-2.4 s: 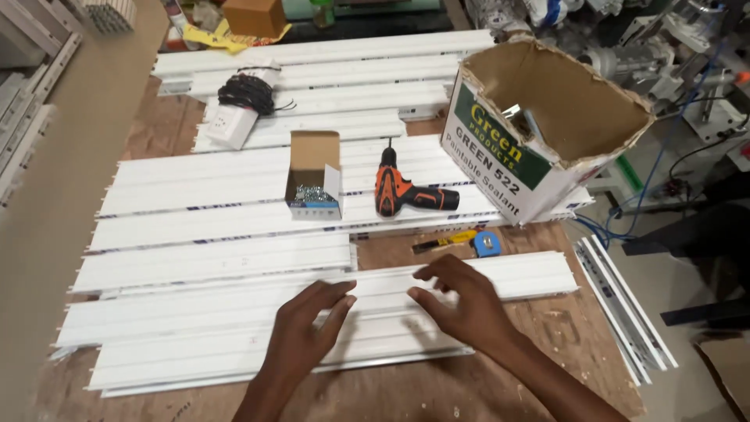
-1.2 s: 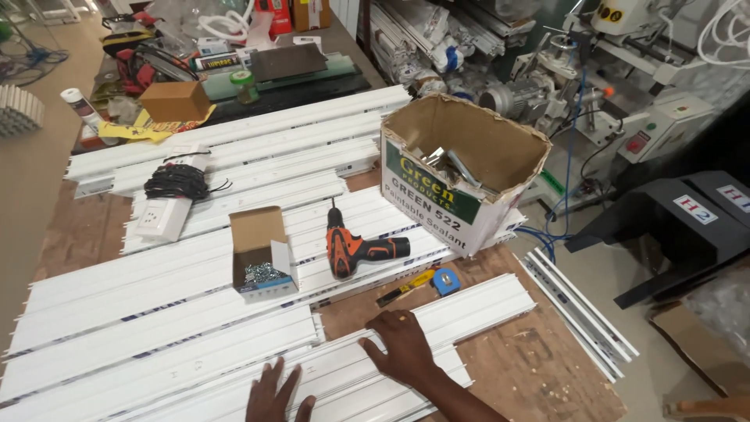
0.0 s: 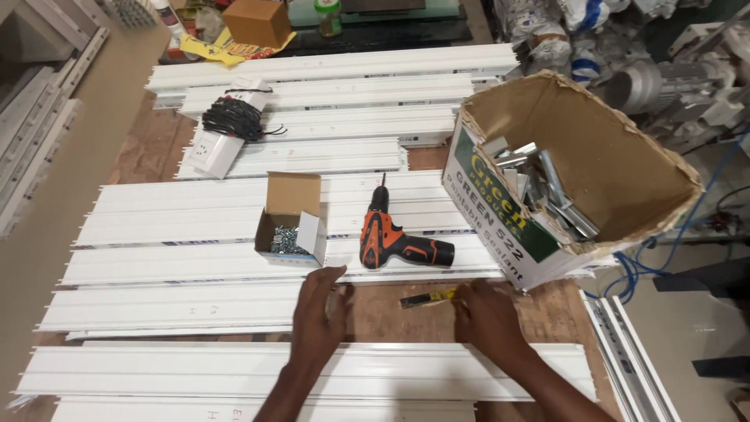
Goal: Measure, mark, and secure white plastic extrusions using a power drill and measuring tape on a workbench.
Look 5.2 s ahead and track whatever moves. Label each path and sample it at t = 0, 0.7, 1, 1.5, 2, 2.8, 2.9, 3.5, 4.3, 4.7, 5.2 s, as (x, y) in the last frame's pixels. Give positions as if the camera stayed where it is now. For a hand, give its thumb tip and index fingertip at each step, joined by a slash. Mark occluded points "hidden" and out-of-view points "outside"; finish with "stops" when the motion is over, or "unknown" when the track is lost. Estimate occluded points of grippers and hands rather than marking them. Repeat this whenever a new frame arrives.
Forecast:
blue tape measure: hidden (449, 320) (459, 308) stops
short white plastic extrusion pair: (264, 411) (264, 411) (264, 411) (264, 411) (264, 411) (264, 411) (264, 411) (264, 411) outside outside outside
shiny steel channel piece: hidden hidden hidden hidden hidden (490, 302) (487, 301) (489, 296) (509, 297) stops
left hand: (340, 292)/(342, 268) (312, 243)/(308, 231) (311, 244)/(306, 240) (315, 234)/(311, 229) (314, 237)/(311, 229) (295, 223)/(297, 218) (293, 225)/(293, 222) (314, 221)/(312, 222) (293, 235)/(302, 221) (242, 313)/(238, 294) (312, 358)/(304, 324)
right hand: (463, 310)/(459, 301) (456, 305)/(454, 291) (577, 161)/(576, 141) (528, 151)/(512, 141) (576, 157)/(557, 147) (514, 319)/(509, 303) (510, 322)/(511, 310) (516, 311)/(515, 300) outside/(402, 406) outside outside

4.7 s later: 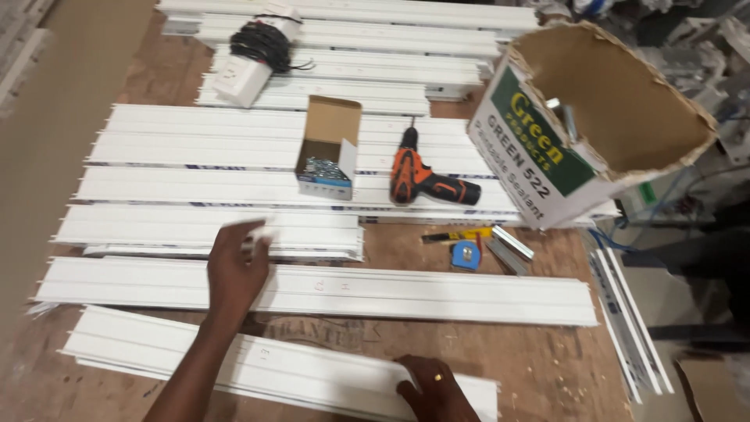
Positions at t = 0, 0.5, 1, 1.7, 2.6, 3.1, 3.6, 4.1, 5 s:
short white plastic extrusion pair: (279, 369) (277, 367) (273, 390) (294, 237) (292, 248) (299, 246) (303, 231) stops
long white plastic extrusion pair: (314, 291) (316, 291) (308, 304) (319, 317) stops
dull steel channel piece: (506, 257) (506, 257) (506, 257) (506, 257) (501, 258) (509, 250) (451, 383) (452, 376) (439, 371)
left hand: (268, 239)/(264, 220) (330, 289)/(321, 259) (340, 288)/(326, 265) (263, 309)/(253, 287) (313, 283)/(275, 258) (338, 293)/(290, 273) (346, 226)/(287, 197) stops
right hand: (400, 398)/(397, 363) (322, 409)/(300, 347) (316, 415)/(298, 381) (283, 284)/(296, 216) (505, 267)/(512, 250) (509, 279)/(516, 267) (466, 392)/(460, 375) (468, 381)/(460, 366) (451, 384)/(440, 352)

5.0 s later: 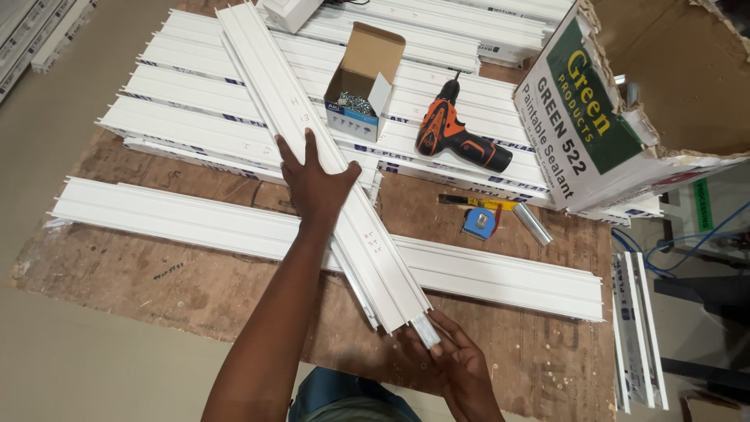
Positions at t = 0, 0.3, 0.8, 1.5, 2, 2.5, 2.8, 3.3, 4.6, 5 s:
blue tape measure: (479, 223) (479, 223) (479, 223) (479, 223) (479, 223) (477, 227) (480, 282) (503, 337) (517, 367) (516, 368)
left hand: (359, 169)/(309, 130) (357, 168)/(308, 130) (356, 167)/(300, 129) (359, 167)/(288, 135) (360, 167)/(288, 135) (390, 186)/(357, 151) (459, 257)/(463, 268) (478, 307)/(459, 305) (402, 226)/(397, 221) (407, 229)/(403, 222)
right hand: (433, 343)/(431, 313) (421, 326)/(420, 311) (418, 321)/(421, 311) (419, 321)/(420, 314) (467, 286)/(466, 281) (467, 246)/(476, 206) (463, 290)/(484, 247) (484, 347)/(498, 309) (510, 364)/(501, 335) (505, 365)/(496, 338)

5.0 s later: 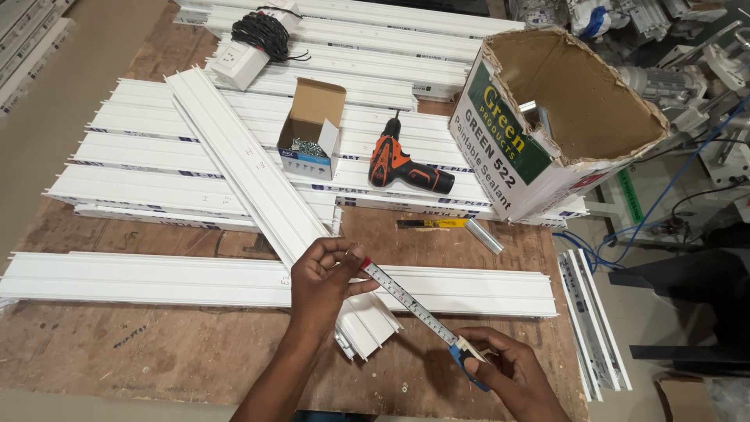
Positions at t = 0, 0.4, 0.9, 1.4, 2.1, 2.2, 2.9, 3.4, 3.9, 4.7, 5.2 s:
blue tape measure: (470, 361) (473, 367) (488, 406) outside outside outside outside (445, 399) (429, 380) (425, 374) (410, 363)
left hand: (360, 250)/(356, 245) (375, 255)/(370, 251) (314, 208)/(316, 215) (322, 206)/(304, 187) (323, 207)/(307, 189) (323, 207)/(307, 189) (321, 206)/(305, 188) stops
right hand: (466, 363)/(458, 341) (465, 360)/(461, 346) (484, 386)/(479, 372) unknown

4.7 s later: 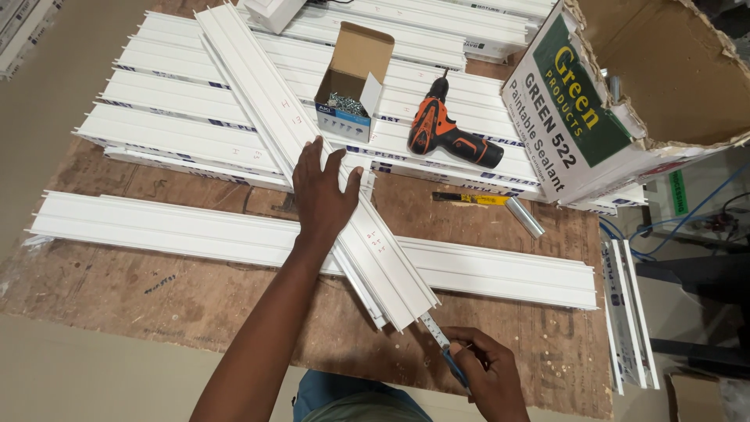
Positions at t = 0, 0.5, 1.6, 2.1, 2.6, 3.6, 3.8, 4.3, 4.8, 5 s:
blue tape measure: (457, 363) (445, 351) (442, 348) (484, 394) outside (467, 351) (466, 351) (468, 351) (491, 345) (520, 294)
left hand: (358, 171)/(341, 151) (357, 171)/(341, 151) (357, 172)/(341, 152) (359, 172)/(343, 152) (361, 171)/(344, 153) (373, 217)/(358, 158) (375, 221)/(361, 158) (371, 226)/(365, 162) (371, 226)/(365, 159) (373, 226)/(367, 156)
right hand: (454, 341)/(445, 334) (441, 331)/(434, 318) (438, 325)/(431, 314) (483, 371)/(475, 364) outside (463, 322)/(445, 319) (464, 325)/(449, 317) (464, 325)/(452, 318) (484, 322)/(472, 312) (511, 280)/(507, 268)

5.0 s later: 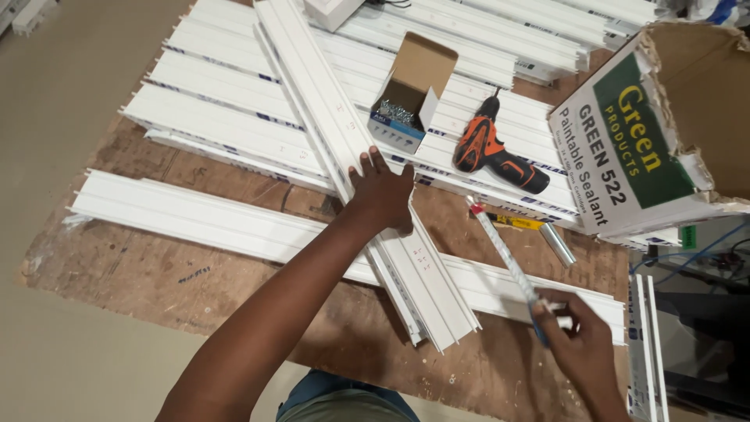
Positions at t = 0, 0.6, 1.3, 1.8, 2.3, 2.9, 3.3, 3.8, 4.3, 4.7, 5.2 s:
blue tape measure: (543, 321) (521, 251) (533, 280) (533, 280) (533, 280) (533, 280) (533, 280) (533, 280) (533, 280) (533, 280) hidden
orange and black cordless drill: (489, 149) (489, 149) (489, 149) (489, 149) (489, 149) (489, 149) (489, 149) (489, 149) (489, 149) (493, 150) (511, 259)
small screw: hidden hidden hidden hidden (411, 70) (516, 85) (512, 88) (512, 90) (513, 81) (513, 81) (460, 154)
left hand: (405, 235)/(407, 162) (399, 235)/(406, 166) (396, 229)/(405, 172) (396, 227)/(406, 171) (394, 232)/(406, 173) (398, 255)/(399, 194) (404, 251)/(403, 194) (398, 215)/(403, 198) (403, 248)/(406, 187) (399, 240)/(404, 181) (399, 236)/(404, 176)
right hand: (541, 309)/(537, 295) (510, 260)/(512, 223) (411, 105)/(410, 105) (405, 108)/(406, 111) (419, 100)/(416, 99) (516, 92)/(516, 98) (509, 97)/(510, 97) (507, 97)/(508, 97) (510, 138)/(517, 115) (485, 183)/(484, 128) (530, 272)/(513, 217)

